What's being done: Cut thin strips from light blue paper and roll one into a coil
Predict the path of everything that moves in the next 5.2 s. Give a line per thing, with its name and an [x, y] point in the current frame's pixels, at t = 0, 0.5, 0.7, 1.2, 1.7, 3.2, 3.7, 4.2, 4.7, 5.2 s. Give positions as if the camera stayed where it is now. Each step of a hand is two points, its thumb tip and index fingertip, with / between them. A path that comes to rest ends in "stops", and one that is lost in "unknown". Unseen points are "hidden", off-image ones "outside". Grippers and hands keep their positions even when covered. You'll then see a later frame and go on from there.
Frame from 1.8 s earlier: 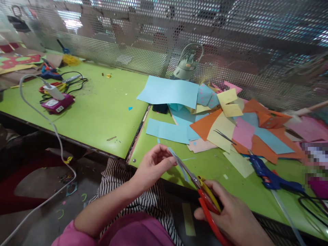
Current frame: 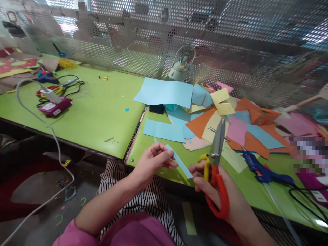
scissors with red and yellow handles: [214, 165] [228, 157] [206, 169] [202, 175] [198, 185] [196, 179] [195, 179] stops
narrow light blue paper strip: [179, 162] [185, 173] [181, 198] [180, 177] [181, 172] [171, 156] stops
left hand: [176, 150]/[168, 153] [178, 178]/[169, 176] [183, 183]/[181, 180] [179, 161]/[172, 164] [178, 157]/[170, 161] [166, 150]/[162, 154] [165, 149]/[162, 153] [166, 149]/[163, 154] stops
right hand: [192, 173]/[197, 170] [199, 162]/[204, 161] [189, 180]/[195, 172] [190, 186]/[193, 177] [190, 204]/[187, 185] [185, 197]/[198, 168] [182, 198]/[193, 171] [181, 194]/[191, 171] [183, 195]/[191, 172] [181, 194]/[191, 176]

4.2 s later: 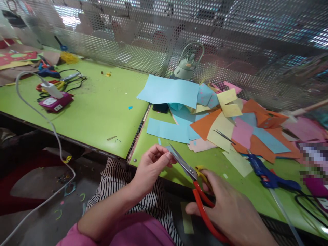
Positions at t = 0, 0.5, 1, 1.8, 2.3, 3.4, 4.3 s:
scissors with red and yellow handles: [196, 180] [197, 180] [198, 180] [202, 178] [210, 176] [197, 178] [205, 188]
right hand: [184, 197]/[195, 173] [186, 198]/[194, 175] [184, 197]/[195, 179] [194, 193]/[198, 177] [200, 190]/[205, 172] [183, 195]/[197, 170] [200, 204]/[197, 191]

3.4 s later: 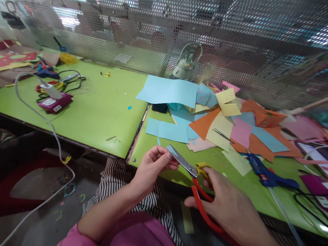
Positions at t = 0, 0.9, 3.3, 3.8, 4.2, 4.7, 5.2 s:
scissors with red and yellow handles: [197, 177] [204, 187] hidden hidden [196, 190] stops
narrow light blue paper strip: [177, 156] [178, 161] [181, 164] [182, 164] [182, 165] [186, 172] [186, 171]
left hand: [173, 151]/[168, 156] [173, 148]/[167, 154] [178, 150]/[170, 155] [178, 150]/[170, 155] [177, 151]/[170, 155] [184, 155]/[173, 160] [184, 156]/[173, 160]
right hand: [182, 194]/[196, 170] [200, 204]/[197, 191] unknown

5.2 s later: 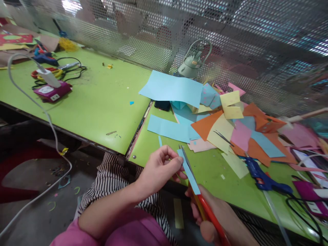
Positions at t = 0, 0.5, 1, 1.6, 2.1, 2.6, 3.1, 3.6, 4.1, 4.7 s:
scissors with red and yellow handles: [197, 192] [201, 189] [220, 167] [226, 170] [279, 178] [257, 180] [209, 184] [221, 169] [210, 165] [206, 171]
narrow light blue paper strip: [189, 172] [188, 171] [179, 162] [190, 193] [195, 171] [191, 167] [172, 148] [145, 129] [166, 143] [181, 139]
left hand: [188, 156]/[176, 160] [187, 155]/[176, 158] [183, 153]/[173, 148] [192, 176]/[189, 173] [205, 183]/[190, 175] [207, 176]/[197, 173] [186, 157]/[179, 157] [154, 135]/[154, 134] [170, 142]/[166, 149] [186, 138]/[176, 140]
right hand: [200, 217]/[189, 203] [187, 205]/[190, 197] [212, 174]/[215, 172] [198, 178]/[209, 175] [214, 171]/[228, 175] [204, 173]/[212, 176] [199, 204]/[205, 177] [215, 177]/[223, 171] [205, 174]/[210, 165] [202, 187]/[202, 167]

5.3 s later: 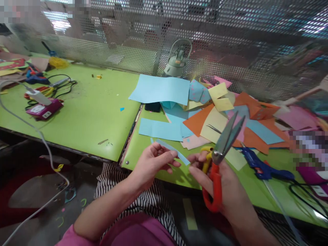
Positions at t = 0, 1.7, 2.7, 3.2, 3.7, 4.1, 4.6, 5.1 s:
scissors with red and yellow handles: [216, 162] [198, 180] [190, 183] [200, 173] [208, 165] [197, 155] stops
narrow light blue paper strip: [173, 151] [171, 165] [174, 176] [175, 168] [175, 163] [176, 163] [175, 155] [174, 163]
left hand: [179, 151]/[172, 152] [171, 153]/[165, 158] [176, 162]/[167, 165] [171, 155]/[165, 160] [171, 153]/[166, 156] [175, 153]/[168, 156] [180, 163]/[176, 161] [179, 162]/[172, 168]
right hand: [188, 164]/[200, 163] [188, 197]/[190, 184] [180, 200]/[187, 191] unknown

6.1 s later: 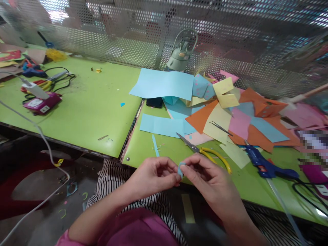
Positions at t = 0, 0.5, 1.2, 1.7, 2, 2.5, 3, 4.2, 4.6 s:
narrow light blue paper strip: [181, 169] [182, 168] [187, 155] [194, 129] [190, 132] [194, 138] [191, 139] [187, 142] [188, 142]
left hand: [188, 182]/[178, 177] [186, 177]/[179, 176] [180, 141]/[176, 147] [202, 120]/[188, 127] [198, 120]/[184, 129] [194, 143]/[188, 145] [196, 138]/[187, 145] [188, 144]/[186, 148] [188, 144]/[188, 143]
right hand: [180, 164]/[183, 168] [184, 161]/[187, 169] [191, 159]/[193, 168] [195, 134]/[192, 144] [196, 136]/[192, 136] [199, 134]/[198, 138] [197, 139]/[195, 135] [191, 142]/[190, 137] [192, 142]/[191, 142]

